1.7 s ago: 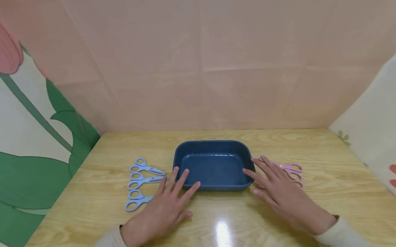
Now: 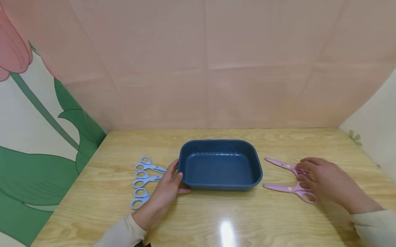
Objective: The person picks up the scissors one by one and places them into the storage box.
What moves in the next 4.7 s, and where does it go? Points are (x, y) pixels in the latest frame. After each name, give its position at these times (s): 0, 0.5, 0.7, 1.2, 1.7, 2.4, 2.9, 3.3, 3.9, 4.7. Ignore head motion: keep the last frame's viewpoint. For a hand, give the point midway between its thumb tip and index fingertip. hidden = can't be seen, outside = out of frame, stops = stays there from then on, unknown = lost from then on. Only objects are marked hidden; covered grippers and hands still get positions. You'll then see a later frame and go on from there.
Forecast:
right hand: (306, 173) (308, 172) (307, 171) (307, 172) (308, 173) (310, 167) (311, 165) (311, 163) (310, 167) (307, 167)

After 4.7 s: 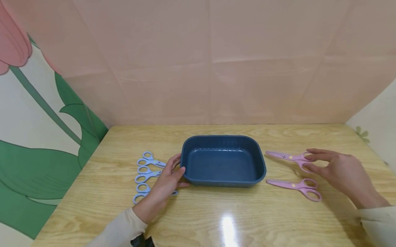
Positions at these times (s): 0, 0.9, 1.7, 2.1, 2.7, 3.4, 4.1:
pink scissors: (291, 158) (291, 155) (287, 154) (279, 156) (268, 160) (263, 158) (254, 152)
right hand: (312, 165) (313, 160) (309, 159) (303, 163) (290, 165) (287, 164) (277, 158)

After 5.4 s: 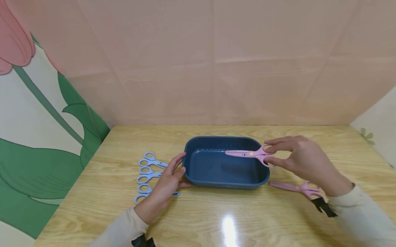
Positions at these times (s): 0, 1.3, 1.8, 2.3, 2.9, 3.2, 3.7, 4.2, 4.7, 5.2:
pink scissors: (252, 154) (244, 160) (242, 163) (241, 165) (240, 166) (241, 167) (241, 169) (240, 169) (240, 169) (230, 171)
right hand: (273, 159) (264, 164) (261, 166) (260, 167) (260, 168) (260, 170) (260, 172) (259, 170) (259, 170) (262, 165)

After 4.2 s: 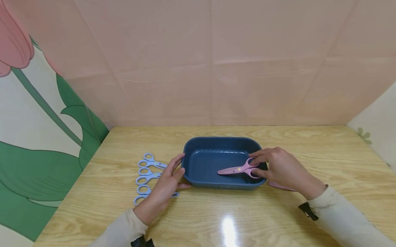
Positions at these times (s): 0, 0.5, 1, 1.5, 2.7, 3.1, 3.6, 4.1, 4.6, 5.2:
pink scissors: (239, 169) (239, 170) (229, 171) stops
right hand: (258, 170) (258, 170) (261, 165) (271, 163) (292, 176) (307, 177) (318, 192) (316, 192) (316, 190) (314, 187)

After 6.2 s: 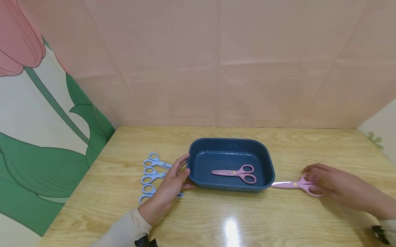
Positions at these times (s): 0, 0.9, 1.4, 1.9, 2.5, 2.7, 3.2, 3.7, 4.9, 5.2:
pink scissors: (295, 185) (291, 185) (291, 185) (291, 186) (292, 184) (292, 183) (292, 180) (292, 178) (295, 170) (296, 166)
right hand: (315, 190) (312, 187) (311, 183) (311, 188) (313, 186) (313, 185) (312, 182) (313, 181) (317, 173) (319, 170)

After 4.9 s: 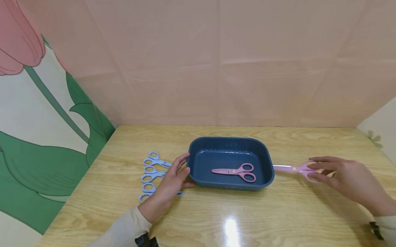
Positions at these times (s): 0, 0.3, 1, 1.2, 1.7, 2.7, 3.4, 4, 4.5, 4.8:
pink scissors: (294, 169) (295, 165) (298, 159) (299, 159) (299, 156) (299, 155) (296, 157) (293, 160) stops
right hand: (317, 171) (319, 168) (321, 166) (322, 165) (321, 164) (321, 164) (320, 167) (317, 169) (316, 169) (313, 170)

